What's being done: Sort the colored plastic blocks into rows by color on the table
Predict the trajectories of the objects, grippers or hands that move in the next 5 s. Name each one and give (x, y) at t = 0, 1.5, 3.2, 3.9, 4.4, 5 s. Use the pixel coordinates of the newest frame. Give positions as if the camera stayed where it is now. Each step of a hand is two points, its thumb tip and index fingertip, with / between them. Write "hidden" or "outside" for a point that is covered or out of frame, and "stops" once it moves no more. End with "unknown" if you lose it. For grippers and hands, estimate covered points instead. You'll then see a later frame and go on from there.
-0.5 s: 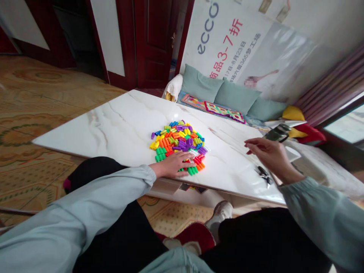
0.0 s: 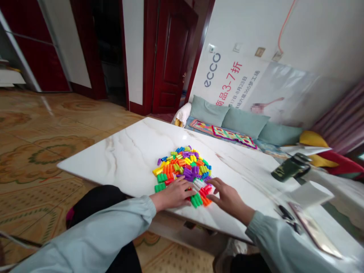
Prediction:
pile of colored plastic blocks: (183, 173) (190, 158) stops
blue plastic block: hidden hidden (210, 161) (211, 162) (212, 152) (213, 150)
left hand: (192, 204)/(197, 194) (181, 179)/(176, 158) (188, 150)/(188, 147) stops

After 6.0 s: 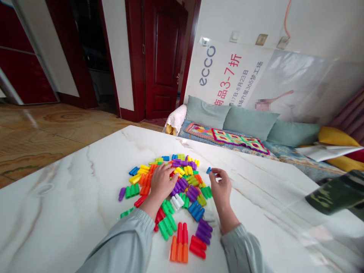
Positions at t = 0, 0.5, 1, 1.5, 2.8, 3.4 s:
blue plastic block: (196, 210) (196, 210) (194, 209) (192, 208) (230, 185) (229, 177)
right hand: (210, 173)/(211, 172) (191, 205)/(201, 203) (195, 220)/(193, 201) (198, 216)/(191, 198) (228, 185)/(230, 183) (231, 180)/(229, 176)

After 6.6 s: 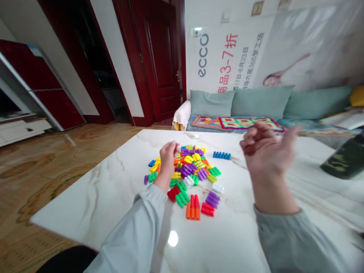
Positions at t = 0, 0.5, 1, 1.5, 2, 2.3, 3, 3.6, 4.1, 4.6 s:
purple plastic block: hidden (185, 170) (187, 169) (179, 160) (180, 164) hidden hidden hidden hidden hidden
left hand: (175, 146)/(175, 145) (180, 156)/(182, 160) (190, 172)/(188, 164) (175, 154)/(181, 154) (186, 162)/(187, 160) (183, 161)/(186, 161) (182, 172)/(186, 165) (184, 169)/(185, 167) (185, 169)/(182, 166) (179, 163)/(183, 160)
right hand: (276, 129)/(247, 132) (215, 165)/(214, 162) (213, 168)/(212, 170) (212, 168)/(211, 172) (196, 176)/(198, 164) (201, 170)/(200, 170) (200, 171)/(199, 174) stops

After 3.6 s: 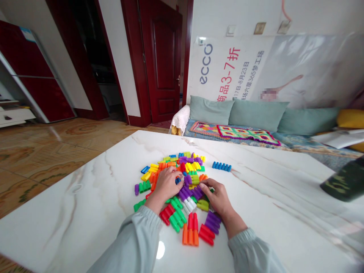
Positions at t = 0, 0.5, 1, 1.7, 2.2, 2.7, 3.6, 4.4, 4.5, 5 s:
blue plastic block: (178, 180) (178, 180) (180, 178) (183, 175) (195, 184) (209, 171) (189, 174) stops
orange plastic block: hidden hidden hidden (175, 167) (190, 176) (171, 162) (172, 165) hidden hidden hidden
left hand: (182, 179)/(182, 177) (183, 179)/(180, 176) (177, 172)/(182, 170) (179, 165)/(175, 159) (188, 171)/(184, 168) (175, 163)/(173, 159) (170, 164)/(172, 162) (194, 197)/(191, 190) (192, 204)/(192, 191) (187, 200)/(193, 186)
right hand: (200, 184)/(199, 186) (200, 184)/(199, 186) (200, 184)/(199, 187) (200, 184)/(199, 185) (197, 183)/(196, 183) (211, 175)/(210, 171) (213, 179)/(212, 178) (210, 179)/(209, 181) stops

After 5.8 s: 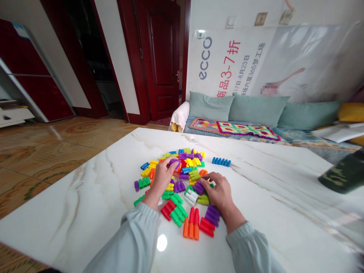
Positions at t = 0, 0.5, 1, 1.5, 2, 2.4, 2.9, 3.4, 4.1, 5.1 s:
purple plastic block: (174, 163) (179, 165) (181, 167) (183, 167) (186, 167) (189, 171) stops
purple plastic block: (199, 187) (204, 177) (219, 170) (218, 165) stops
purple plastic block: (213, 215) (213, 215) (213, 215) (213, 215) (213, 215) (213, 215) (213, 215) (230, 174) (226, 167) (228, 168)
left hand: (178, 162)/(178, 160) (180, 166)/(181, 160) (182, 167)/(183, 160) (183, 167)/(185, 160) (184, 170)/(187, 160) (185, 172)/(188, 163) stops
right hand: (201, 179)/(201, 180) (202, 176)/(203, 174) (222, 168)/(223, 169) (221, 165)/(220, 165) (219, 167)/(219, 169) (208, 190)/(209, 190) (217, 222)/(214, 211) (229, 178)/(227, 175) (231, 168)/(229, 164) (234, 167)/(232, 162)

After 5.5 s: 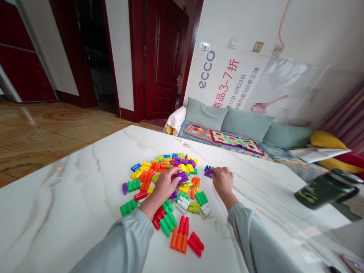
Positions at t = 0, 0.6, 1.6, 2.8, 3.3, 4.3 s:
purple plastic block: (182, 177) (183, 177) (182, 178) (164, 166) (161, 179) hidden
left hand: (178, 177)/(182, 170) (178, 178)/(182, 170) (179, 177)/(182, 171) (161, 162)/(165, 160) (160, 162)/(162, 158) (157, 191)/(157, 178)
right hand: (213, 173)/(210, 170) (221, 174)/(218, 170) (226, 179)/(223, 182) (223, 183)/(218, 186) (223, 182)/(218, 186) (219, 183)/(216, 188)

